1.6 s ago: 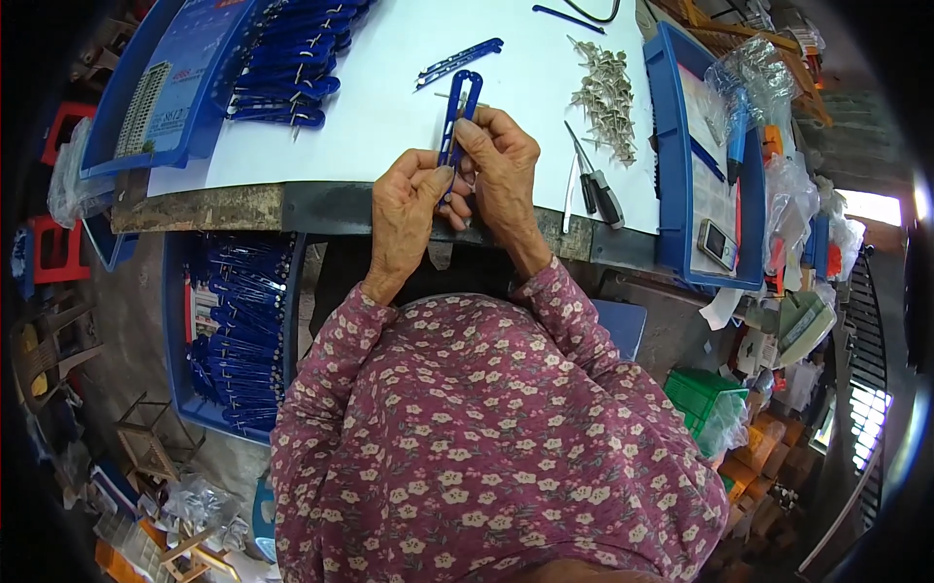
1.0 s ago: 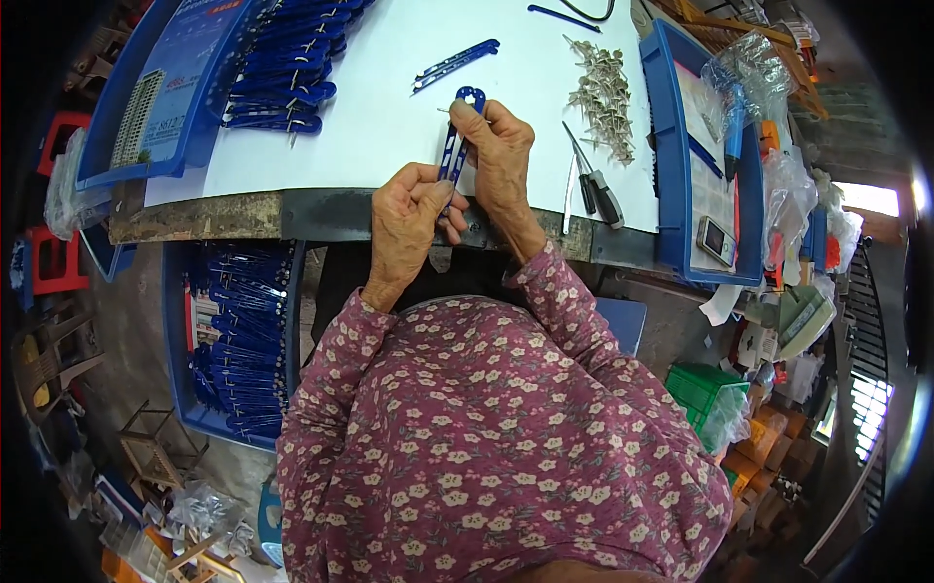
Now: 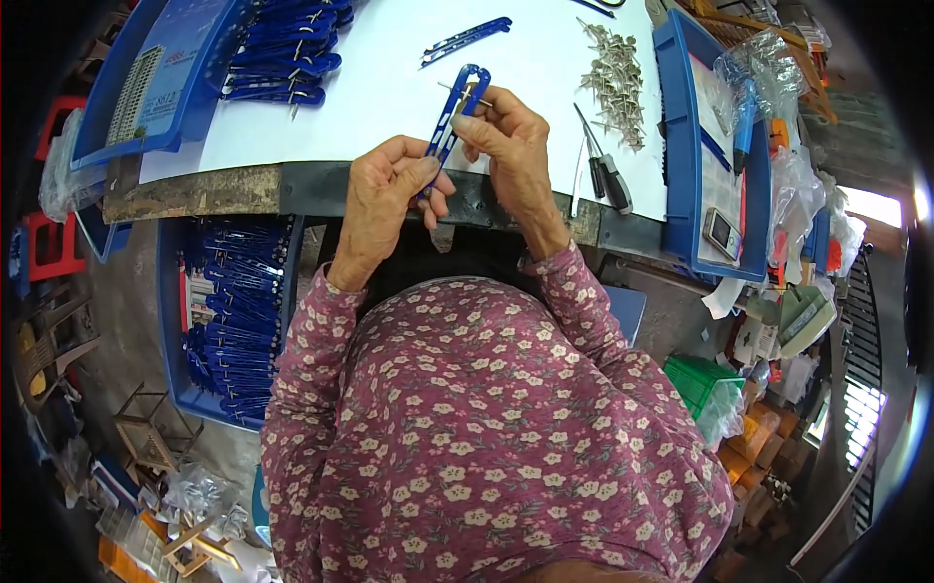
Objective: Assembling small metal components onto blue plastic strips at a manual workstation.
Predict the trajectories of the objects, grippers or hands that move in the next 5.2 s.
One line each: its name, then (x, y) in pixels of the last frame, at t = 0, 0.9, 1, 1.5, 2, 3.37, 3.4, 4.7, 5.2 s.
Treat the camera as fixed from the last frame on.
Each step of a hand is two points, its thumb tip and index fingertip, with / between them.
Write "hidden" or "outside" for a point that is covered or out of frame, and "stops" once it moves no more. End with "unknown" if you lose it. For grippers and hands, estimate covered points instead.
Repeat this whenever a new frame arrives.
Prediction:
pair of blue plastic strips joined by a metal pin: (450, 124) (477, 125) (480, 126) (473, 118) (474, 108) (487, 117) (486, 117) (498, 104) (496, 110)
left hand: (433, 157)/(442, 159) (465, 157)/(470, 161) unknown
right hand: (461, 117)/(460, 94) (494, 86)/(489, 114) (491, 89)/(486, 104) (506, 87)/(480, 113) (474, 108)/(466, 111) (498, 74)/(489, 99) (498, 73)/(489, 98) (517, 120)/(507, 126) (542, 119)/(542, 107)

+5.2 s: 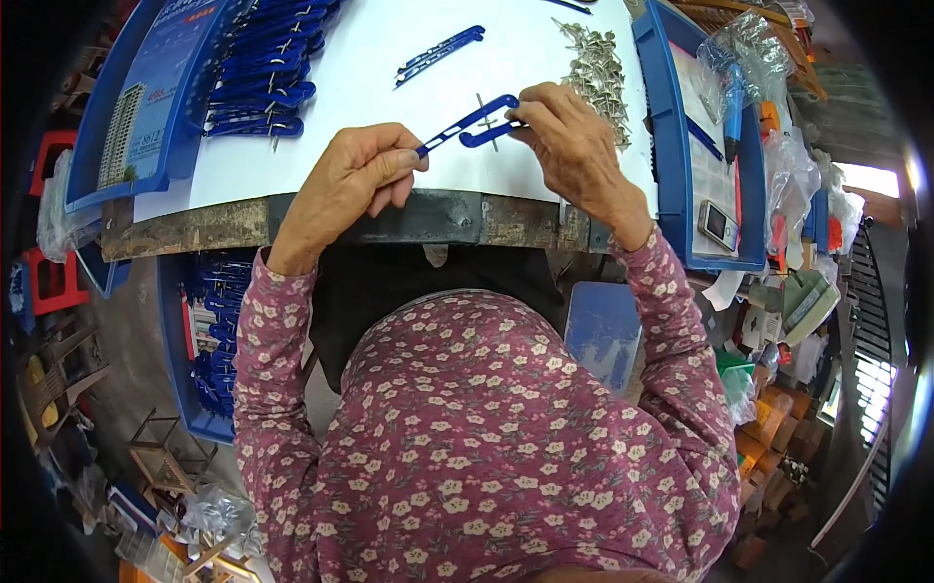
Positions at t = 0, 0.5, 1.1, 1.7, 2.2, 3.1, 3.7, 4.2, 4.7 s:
pair of blue plastic strips joined by a metal pin: (470, 127) (467, 104) (410, 211) (381, 216) (377, 212) (294, 222) (395, 206) (366, 210) (309, 220)
left hand: (417, 154)/(422, 169) (431, 135)/(438, 136) (370, 219)/(374, 234) (355, 226)/(356, 208) (338, 229)/(336, 215) (257, 232)/(259, 225) (339, 216)/(341, 221) (312, 218)/(315, 225) (261, 234)/(268, 228)
right hand: (518, 130)/(517, 117) (479, 109)/(460, 102) (453, 211)/(443, 183) (436, 222)/(424, 192) (438, 221)/(423, 191) (354, 222)/(340, 204) (449, 218)/(437, 192) (419, 221)/(405, 195) (359, 217)/(348, 199)

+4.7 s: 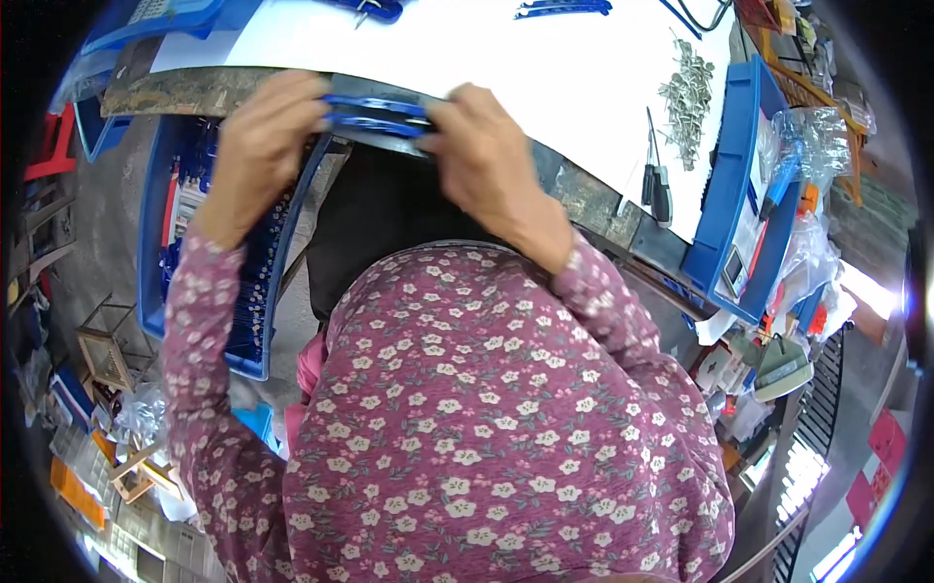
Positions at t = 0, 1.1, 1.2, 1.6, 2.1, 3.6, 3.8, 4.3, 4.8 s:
pair of blue plastic strips joined by a metal pin: (374, 115) (343, 110) (378, 114) (421, 127) (460, 131) (472, 144) (431, 128) (441, 139) (346, 110)
left hand: (308, 114)/(320, 109) (287, 113)/(296, 108) (312, 111)/(324, 109) (358, 119)/(366, 115) (394, 117)/(399, 112) (409, 130)/(415, 133) (365, 118)/(372, 117) (374, 126)/(382, 122) (292, 114)/(299, 107)
right hand: (430, 133)/(430, 109) (408, 127)/(417, 108) (437, 138)/(442, 116) (472, 156)/(480, 121) (503, 162)/(511, 129) (516, 174)/(524, 142) (481, 157)/(487, 132) (490, 165)/(492, 140) (409, 130)/(418, 114)

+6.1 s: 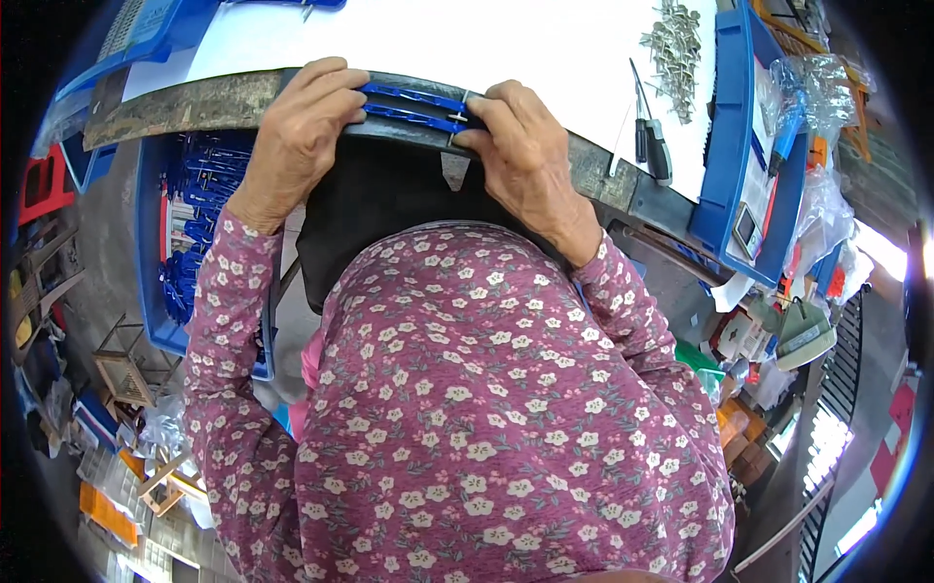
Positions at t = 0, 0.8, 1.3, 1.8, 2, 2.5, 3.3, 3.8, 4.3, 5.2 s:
pair of blue plastic strips joined by a metal pin: (409, 106) (401, 111) (386, 103) (325, 101) (317, 103) (290, 116) (500, 21) (482, 11) (473, 7) (463, 6)
left hand: (347, 109)/(353, 100) (336, 116)/(343, 102) (333, 110)/(351, 78) (269, 114)/(280, 87) (255, 118)/(270, 91) (244, 139)/(252, 107) (499, 80)/(486, 66) (488, 63)/(474, 53) (484, 57)/(471, 49) (403, 21)/(411, 0)
right hand: (465, 134)/(471, 104) (455, 132)/(462, 107) (446, 127)/(450, 101) (386, 116)/(382, 92) (374, 114)/(371, 96) (350, 106)/(347, 89) outside outside outside outside/(533, 7)

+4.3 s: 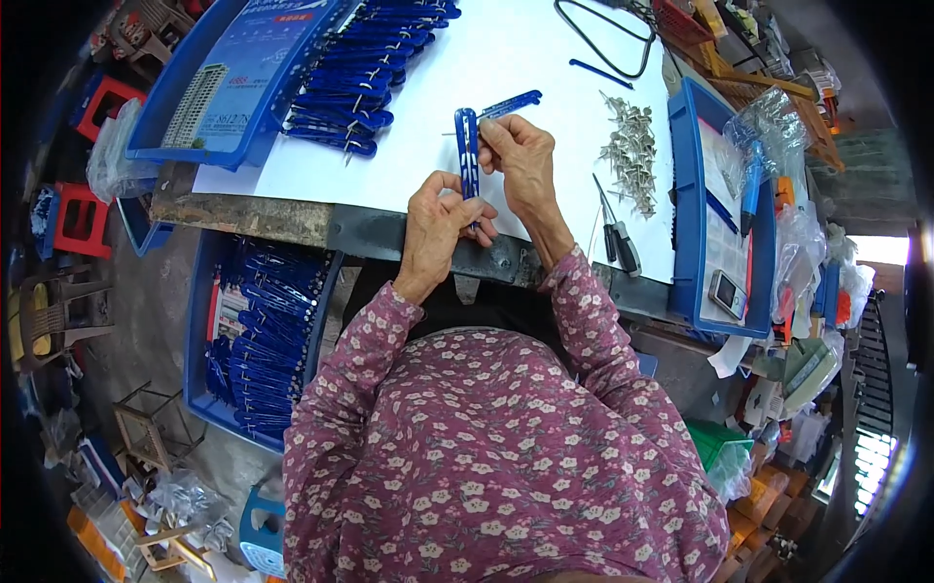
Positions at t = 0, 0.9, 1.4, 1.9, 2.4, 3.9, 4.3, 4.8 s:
pair of blue plastic strips joined by a metal pin: (468, 157) (461, 159) (454, 13) outside (422, 0) stops
left hand: (479, 200)/(470, 193) (420, 175)/(425, 156) (425, 189)/(421, 168) (426, 191)/(427, 175) (425, 196)/(426, 180) (477, 116)/(476, 114) (493, 117)/(494, 106) (489, 118)/(491, 104)
right hand: (487, 125)/(480, 136) (496, 133)/(510, 154) (491, 10)/(490, 26) outside/(464, 4) (451, 3)/(459, 17) (535, 223)/(536, 241) (525, 224)/(528, 237) (524, 225)/(528, 235)

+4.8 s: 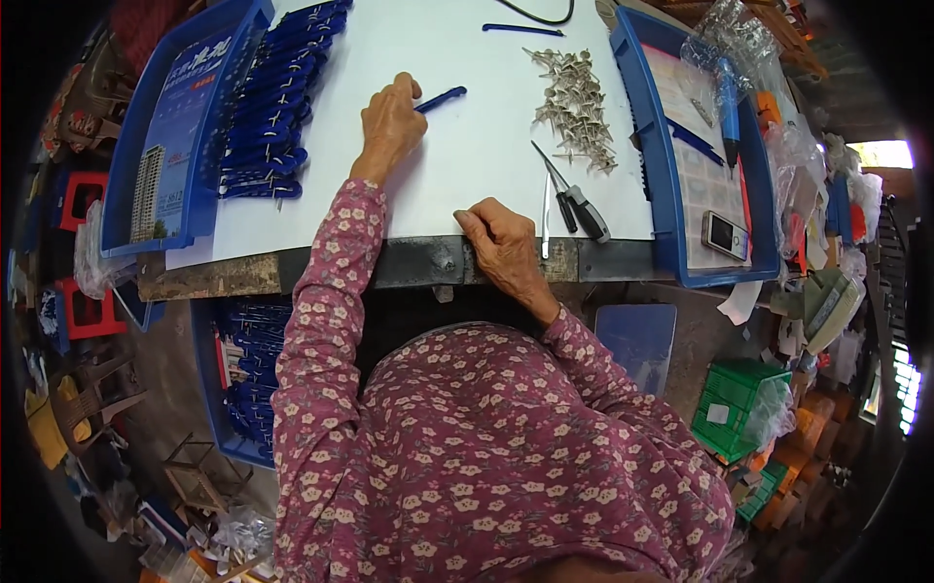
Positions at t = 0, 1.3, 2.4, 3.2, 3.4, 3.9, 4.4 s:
single blue plastic strip with hooked end: (429, 106) (442, 225) (432, 221) (442, 224) stops
small metal pin with disc: hidden (612, 166) (451, 188) (465, 200) (469, 205) (470, 213) (471, 219)
left hand: (411, 111)/(409, 97) (445, 206)/(457, 197) (420, 187)/(448, 189) (446, 192)/(463, 194) (457, 200)/(468, 197) (468, 214)/(477, 204) (459, 215)/(466, 210)
right hand: (462, 216)/(472, 224) (609, 170)/(613, 158) (461, 193)/(455, 201) (476, 199)/(467, 209) (479, 202)/(470, 211) (477, 214)/(470, 221) (468, 229)/(471, 216)

